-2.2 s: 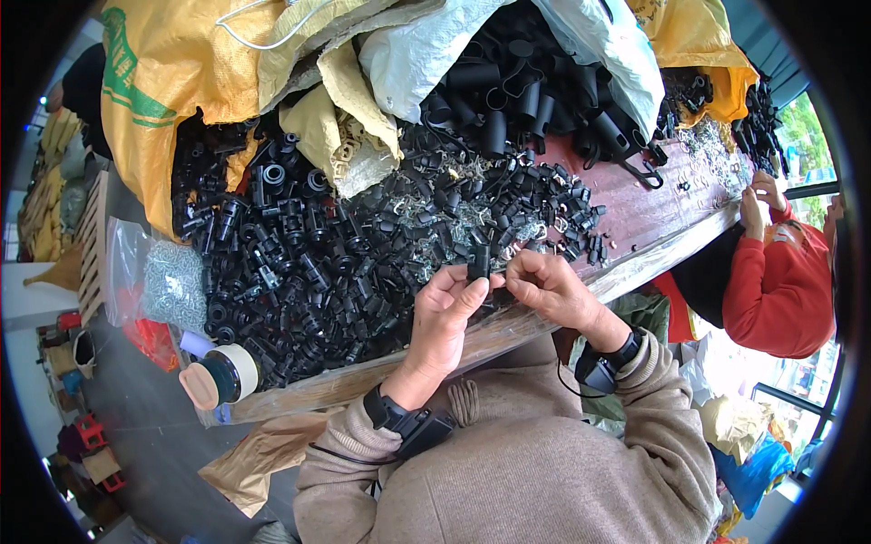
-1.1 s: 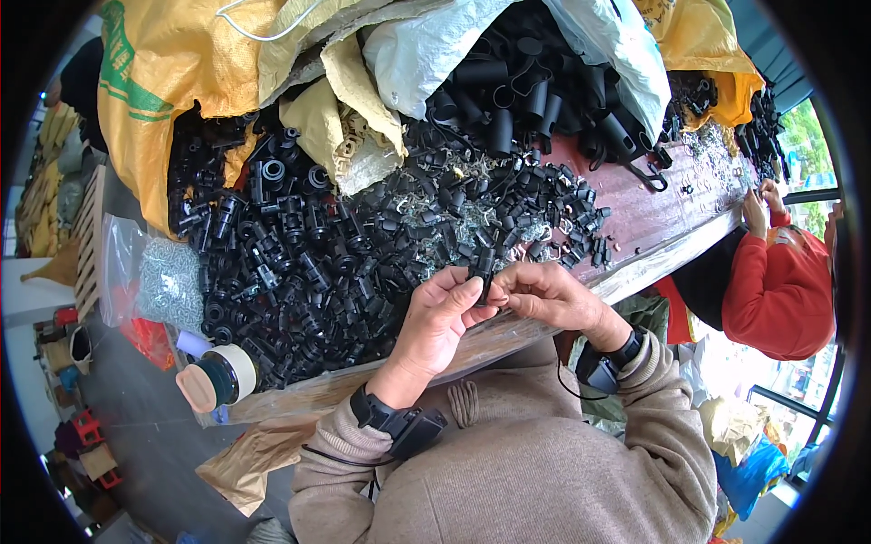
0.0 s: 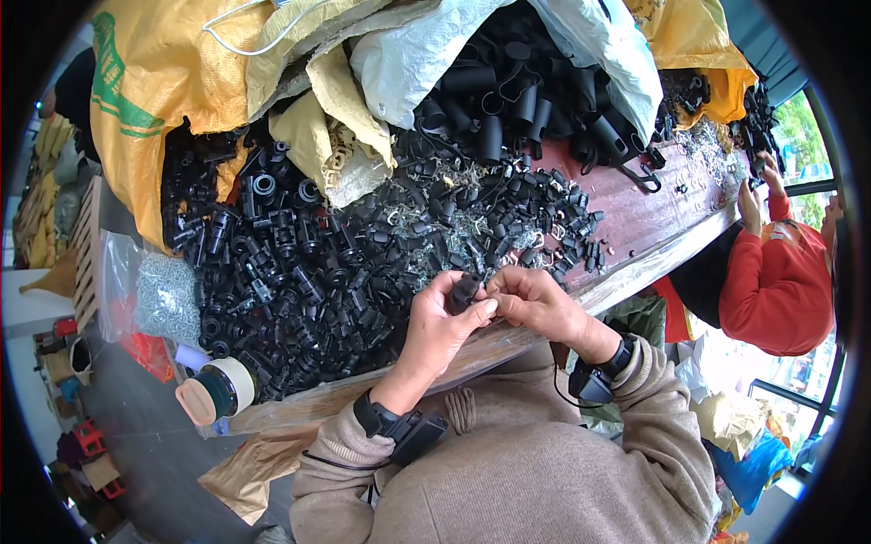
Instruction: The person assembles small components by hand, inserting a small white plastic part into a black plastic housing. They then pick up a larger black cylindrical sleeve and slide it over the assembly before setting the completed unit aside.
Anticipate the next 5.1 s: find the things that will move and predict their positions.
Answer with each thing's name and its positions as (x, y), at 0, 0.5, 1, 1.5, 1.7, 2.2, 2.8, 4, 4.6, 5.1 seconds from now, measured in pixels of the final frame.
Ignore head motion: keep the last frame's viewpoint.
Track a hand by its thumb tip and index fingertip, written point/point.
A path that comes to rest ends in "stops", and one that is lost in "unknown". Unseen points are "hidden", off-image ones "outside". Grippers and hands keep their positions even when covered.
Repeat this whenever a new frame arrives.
black plastic housing: (463, 292) (467, 307) (463, 303) (458, 299) (462, 305) (472, 310) (456, 311) (408, 311) (421, 321) (436, 319)
left hand: (488, 302)/(482, 291) (483, 300)/(475, 302) (483, 298)/(474, 303) (482, 294)/(480, 300) (490, 300)/(487, 307) (460, 295)/(486, 288) (441, 312)/(460, 305) (387, 316)/(415, 302) (399, 320)/(423, 316) (416, 320)/(436, 315)
right hand: (492, 298)/(493, 303) (494, 303)/(495, 291) (500, 300)/(492, 287) (513, 279)/(513, 269) (504, 305)/(507, 297) (506, 302)/(509, 302) (514, 283)/(520, 283) (425, 223)/(425, 215) (514, 270)/(513, 260) (541, 267)/(540, 258)

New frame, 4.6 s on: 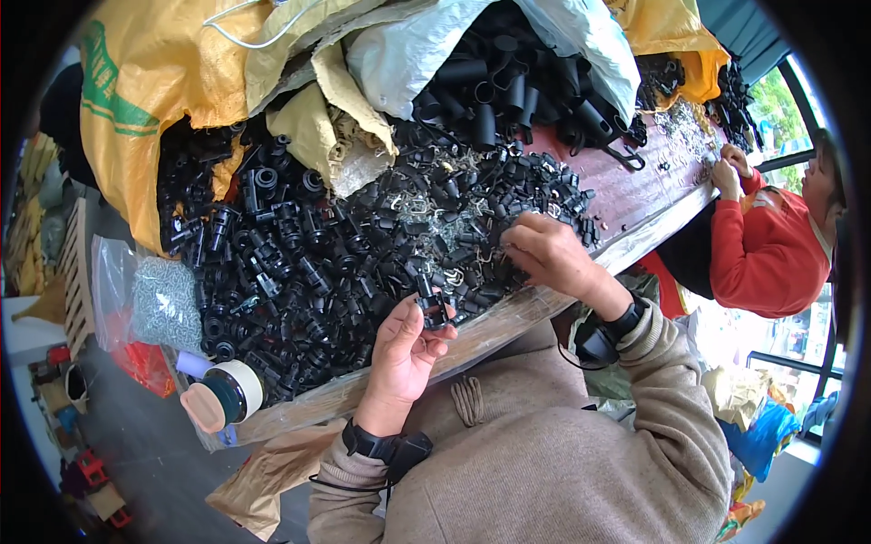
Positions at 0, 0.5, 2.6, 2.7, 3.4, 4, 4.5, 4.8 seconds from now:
cream plastic insert: hidden hidden (477, 295) (479, 294) (506, 287) hidden hidden hidden
left hand: (410, 305)/(433, 301) (426, 305)/(444, 299) (412, 306)/(434, 297) (413, 304)/(434, 296) (420, 305)/(437, 290) (418, 305)/(438, 294) (422, 310)/(443, 301) (449, 309)/(458, 296)
right hand: (516, 250)/(513, 240) (540, 246)/(538, 237) (485, 273)/(473, 286) (487, 272)/(475, 286) (511, 259)/(502, 275) (541, 246)/(540, 239) (501, 247)/(503, 239) (509, 244)/(517, 242)

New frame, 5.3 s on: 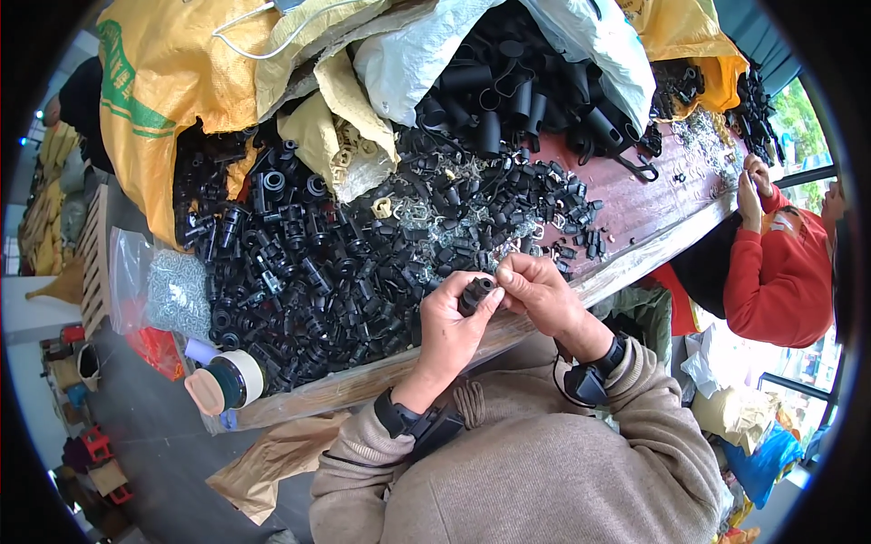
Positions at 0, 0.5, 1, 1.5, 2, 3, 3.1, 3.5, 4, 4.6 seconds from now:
black plastic housing: (474, 295) (463, 288) (454, 286) (460, 296) (482, 298) (486, 306) (486, 301) (479, 303) (451, 295) (443, 297)
left hand: (499, 289)/(494, 287) (491, 285)/(487, 289) (479, 278)/(479, 287) (483, 290)/(484, 300) (466, 293)/(481, 287) (479, 320)/(497, 321) (476, 319)/(494, 319) (460, 307)/(484, 302) (430, 302)/(462, 289) (419, 304)/(458, 288)
right hand: (502, 270)/(503, 290) (502, 281)/(501, 293) (498, 290)/(501, 278) (501, 301)/(499, 293) (502, 314)/(497, 303) (493, 331)/(497, 326) (492, 330)/(496, 325) (499, 281)/(500, 274) (481, 328)/(479, 318) (475, 337)/(470, 326)

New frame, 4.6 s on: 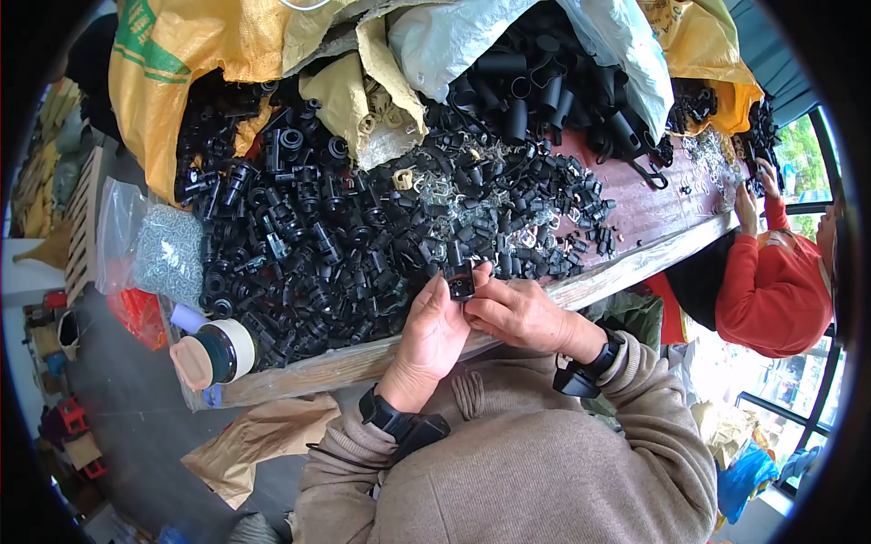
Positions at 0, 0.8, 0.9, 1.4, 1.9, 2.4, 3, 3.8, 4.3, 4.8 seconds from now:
black plastic housing: (460, 276) (462, 272) (459, 271) (465, 271) (470, 272) (469, 275) (478, 283) (487, 286) (491, 290) (485, 285)
right hand: (485, 321)/(482, 309) (472, 315)/(480, 289) (474, 310)/(482, 286) (482, 298)/(488, 287) (500, 273)/(505, 277) unknown

